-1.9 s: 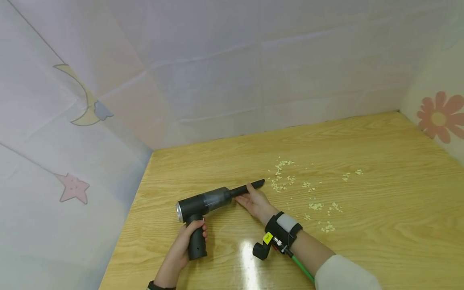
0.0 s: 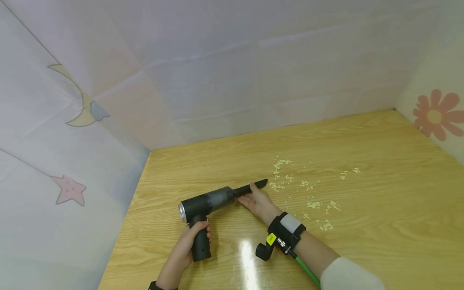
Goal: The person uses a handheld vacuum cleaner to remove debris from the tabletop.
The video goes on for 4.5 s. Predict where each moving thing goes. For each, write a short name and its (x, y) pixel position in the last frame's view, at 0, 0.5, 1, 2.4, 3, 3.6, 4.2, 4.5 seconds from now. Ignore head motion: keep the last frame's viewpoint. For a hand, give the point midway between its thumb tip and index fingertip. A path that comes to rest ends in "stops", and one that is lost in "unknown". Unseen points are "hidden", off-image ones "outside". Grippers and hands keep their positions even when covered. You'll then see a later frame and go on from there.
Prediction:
black handheld vacuum cleaner: (212, 201) (213, 203) (217, 203) (221, 215) (224, 219) (230, 220) (234, 221) (222, 227)
left hand: (214, 225) (215, 226) (217, 227) (218, 241) (220, 245) (225, 247) (228, 247) (215, 254)
right hand: (257, 187) (258, 189) (263, 190) (272, 206) (276, 212) (286, 217) (289, 218) (278, 224)

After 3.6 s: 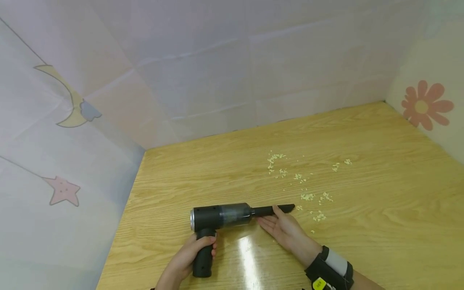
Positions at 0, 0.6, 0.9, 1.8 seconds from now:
black handheld vacuum cleaner: (226, 215) (230, 216) (218, 222) (202, 241)
left hand: (221, 241) (224, 241) (212, 248) (195, 268)
right hand: (281, 210) (284, 211) (273, 217) (260, 238)

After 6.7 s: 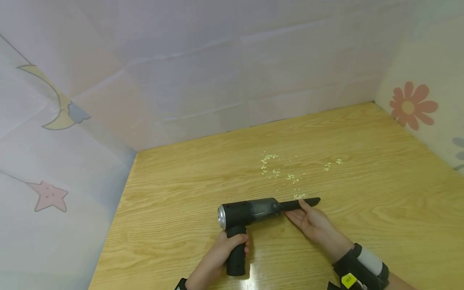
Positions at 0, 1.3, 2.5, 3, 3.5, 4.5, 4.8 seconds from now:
black handheld vacuum cleaner: (254, 211) (237, 212) (237, 209) (230, 211) (219, 213) (223, 205) (217, 207)
left hand: (254, 239) (238, 241) (239, 237) (233, 240) (222, 240) (229, 232) (224, 231)
right hand: (303, 200) (285, 199) (285, 195) (278, 196) (268, 196) (268, 186) (261, 186)

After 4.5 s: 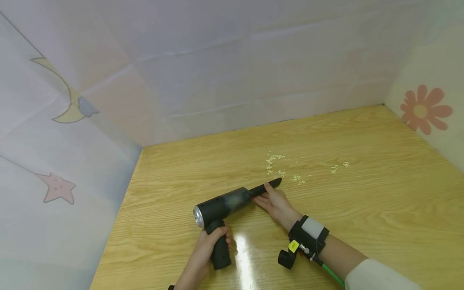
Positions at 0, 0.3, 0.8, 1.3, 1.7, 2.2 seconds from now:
black handheld vacuum cleaner: (228, 204) (222, 205) (218, 203) (220, 199) (222, 196) (225, 193)
left hand: (233, 231) (228, 230) (224, 227) (226, 221) (230, 219) (235, 214)
right hand: (273, 187) (266, 186) (260, 183) (261, 179) (261, 176) (262, 171)

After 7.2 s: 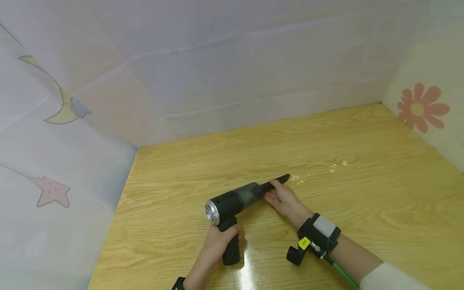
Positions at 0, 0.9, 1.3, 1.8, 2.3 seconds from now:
black handheld vacuum cleaner: (240, 199) (247, 199) (250, 199) (256, 197) (260, 191)
left hand: (245, 229) (249, 226) (252, 226) (257, 223) (262, 219)
right hand: (278, 183) (286, 184) (289, 185) (294, 183) (296, 176)

